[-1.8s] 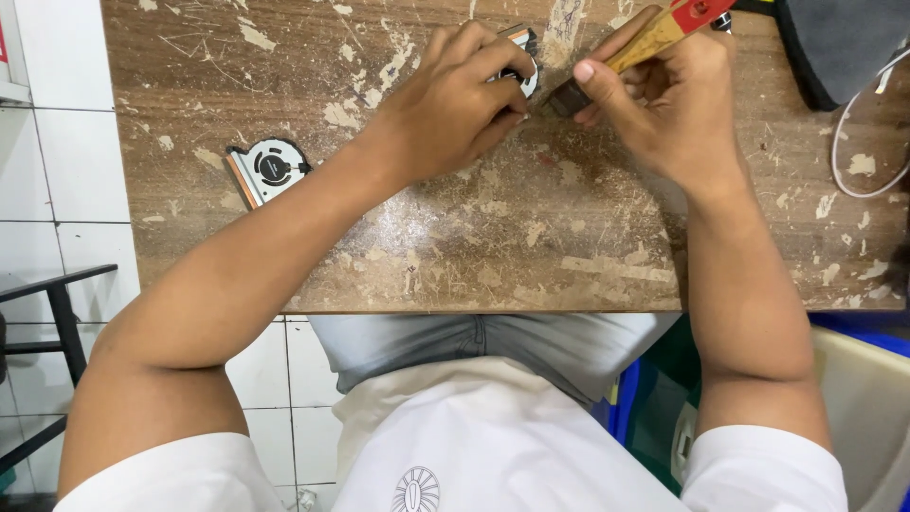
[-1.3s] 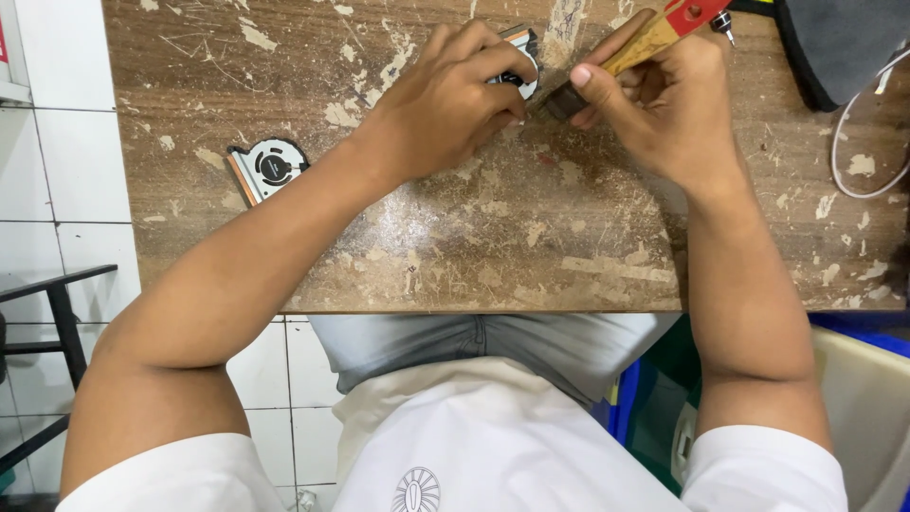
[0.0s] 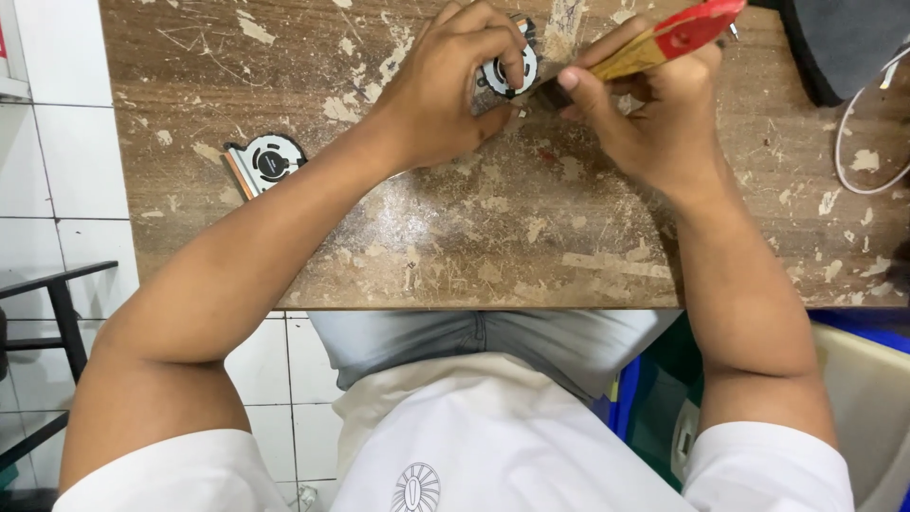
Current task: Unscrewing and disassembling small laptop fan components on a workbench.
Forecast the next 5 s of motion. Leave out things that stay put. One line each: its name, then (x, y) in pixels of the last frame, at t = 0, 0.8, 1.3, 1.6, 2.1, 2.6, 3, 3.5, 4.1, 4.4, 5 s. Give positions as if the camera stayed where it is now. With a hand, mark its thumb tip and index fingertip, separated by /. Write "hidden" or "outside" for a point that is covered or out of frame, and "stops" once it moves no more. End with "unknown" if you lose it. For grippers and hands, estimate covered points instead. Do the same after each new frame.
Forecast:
paintbrush with red-tipped wooden handle: (636, 54) (601, 82) (593, 87) (591, 88) (589, 85) (608, 66) (600, 70) (605, 68) (616, 59) (612, 58) (596, 68)
right hand: (555, 67)/(575, 69) (547, 98)/(561, 112) (540, 104)/(553, 116) (538, 104)/(560, 122) (535, 102)/(547, 115) (551, 95)/(554, 89) (546, 98)/(551, 106) (549, 97)/(556, 105) (551, 89)/(555, 81) (559, 87)/(558, 79) (542, 92)/(545, 89)

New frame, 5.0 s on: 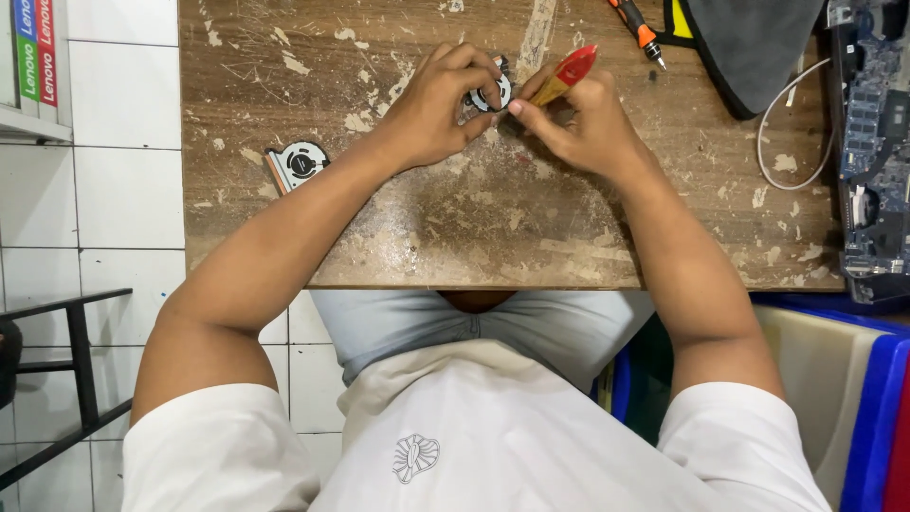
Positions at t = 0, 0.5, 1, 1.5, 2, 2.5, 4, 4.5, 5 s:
paintbrush with red-tipped wooden handle: (553, 85) (551, 93) (546, 98) (547, 94) (553, 94) (550, 94) (561, 84) (583, 67) (559, 95)
left hand: (497, 126)/(496, 108) (494, 127)/(493, 110) (496, 126)/(495, 113) (495, 126)/(496, 114) (493, 127)/(495, 115) (493, 126)/(495, 115) (491, 141)/(497, 129) (501, 113)/(495, 109) (493, 115)/(488, 114)
right hand: (514, 104)/(516, 103) (516, 111)/(519, 116) (504, 113)/(509, 111) (513, 111)/(523, 121) (514, 106)/(522, 111) (516, 110)/(520, 114) (525, 96)/(527, 100) (535, 73)/(542, 79) (523, 91)/(541, 102)

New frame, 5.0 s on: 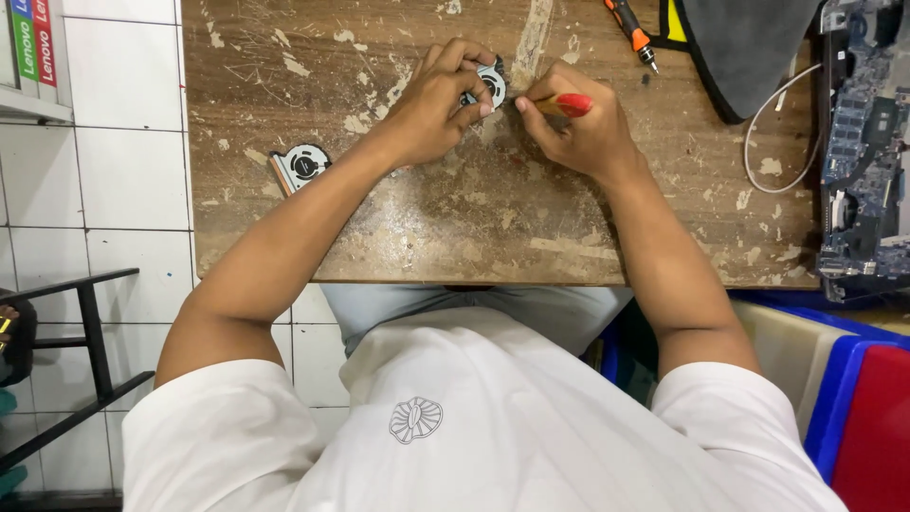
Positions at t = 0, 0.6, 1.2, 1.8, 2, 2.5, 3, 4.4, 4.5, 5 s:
laptop dual-fan and heat pipe assembly: (482, 87) (484, 86) (484, 86) (492, 103) stops
paintbrush with red-tipped wooden handle: (552, 105) (553, 108) (570, 106) (569, 71) (567, 73) (552, 88) (552, 98) (527, 101) (534, 91) (568, 63)
left hand: (489, 120)/(484, 120) (485, 116)/(489, 115) (482, 124)/(486, 114) (499, 135)/(500, 70) (502, 133)/(499, 72) (501, 132)/(498, 72) (497, 134)/(497, 74) (469, 122)/(492, 74) (472, 108)/(491, 76) (471, 112)/(490, 77)
right hand: (517, 100)/(535, 111) (515, 104)/(524, 110) (528, 105)/(539, 111) (538, 63)/(539, 73) (528, 83)/(527, 82) (524, 77)/(530, 80) (509, 96)/(511, 89) (494, 117)/(496, 121) (512, 101)/(522, 106) (534, 65)/(535, 67)

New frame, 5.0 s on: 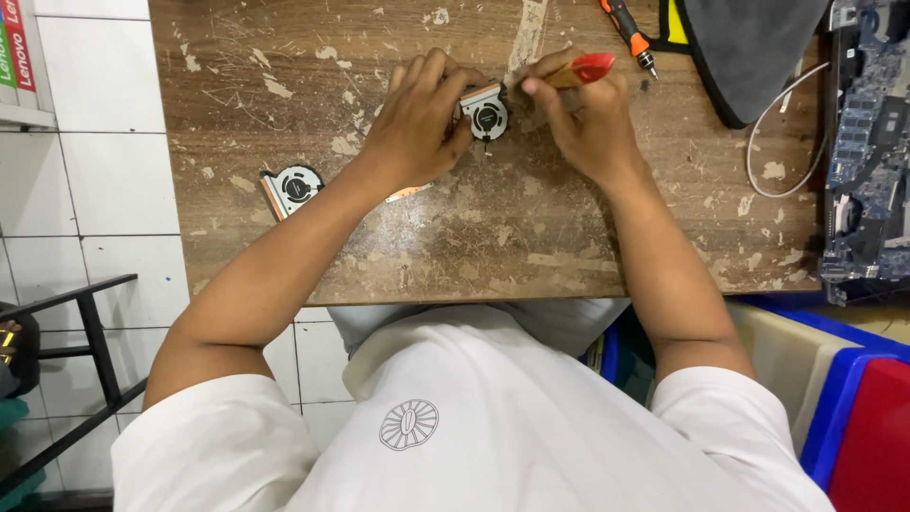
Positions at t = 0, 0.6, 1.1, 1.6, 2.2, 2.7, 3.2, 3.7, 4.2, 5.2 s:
paintbrush with red-tipped wooden handle: (562, 77) (566, 68) (555, 70) (545, 88) (517, 112) (521, 108) (527, 93) (543, 98) (563, 99) (593, 71)
left hand: (462, 126)/(480, 89) (481, 138)/(482, 85) (484, 140)/(483, 77) (486, 147)/(487, 77) (477, 162)/(487, 87) (466, 160)/(484, 93) (472, 158)/(483, 94) (487, 157)/(485, 89) (487, 157)/(484, 91) (485, 167)/(490, 97)
right hand: (526, 80)/(527, 81) (521, 78)/(522, 79) (521, 76)/(522, 81) (511, 107)/(509, 105) (478, 128)/(482, 129) (479, 122)/(479, 113) (502, 90)/(503, 92) (502, 112)/(500, 101) (517, 121)/(518, 117) (540, 87)/(543, 82)

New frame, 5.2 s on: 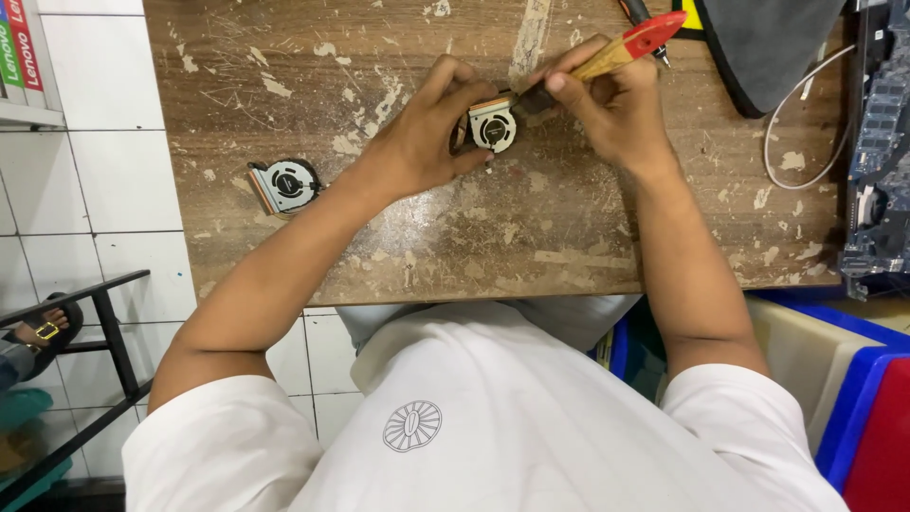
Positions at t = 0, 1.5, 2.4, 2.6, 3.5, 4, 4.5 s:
paintbrush with red-tipped wooden handle: (600, 63) (611, 44) (569, 43) stops
orange and black screwdriver: (641, 17) (641, 17) (641, 17) (638, 29) (529, 63) (506, 79) (502, 85)
left hand: (489, 163)/(493, 91) (483, 157)/(498, 93) (484, 142)/(480, 73) (453, 108)/(467, 73) (488, 155)/(478, 78) stops
right hand: (544, 81)/(548, 76) (579, 48)/(595, 26) (596, 42)/(628, 26) (623, 32)/(661, 6) (537, 79)/outside (522, 85)/(571, 27) (524, 92)/(569, 40)

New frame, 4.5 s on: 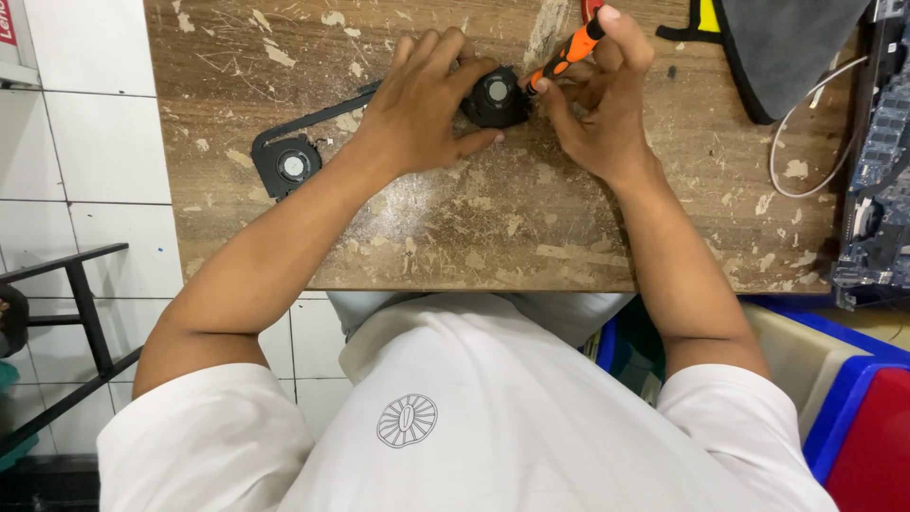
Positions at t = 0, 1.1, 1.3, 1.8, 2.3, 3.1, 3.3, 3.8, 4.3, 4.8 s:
laptop dual-fan and heat pipe assembly: (493, 98) (517, 98) stops
orange and black screwdriver: (569, 55) (566, 67) (575, 72) (573, 67) (566, 68) (553, 61) (551, 53) (526, 63) (544, 57) (570, 65)
left hand: (499, 140)/(492, 63) (567, 76)/(593, 34) (589, 77)/(606, 40) (595, 71)/(586, 73) (581, 65)/(581, 60) (604, 76)/(550, 56) (558, 68)/(546, 54) (590, 66)/(530, 60) (542, 65)/(554, 60) (556, 66)/(592, 54)
right hand: (543, 78)/(603, 24) (543, 87)/(579, 64) (542, 86)/(585, 59) (544, 79)/(554, 81) (534, 92)/(538, 70) (533, 78)/(554, 82) (549, 76)/(530, 88) (538, 82)/(521, 67) (537, 92)/(524, 84) (537, 97)/(525, 88)

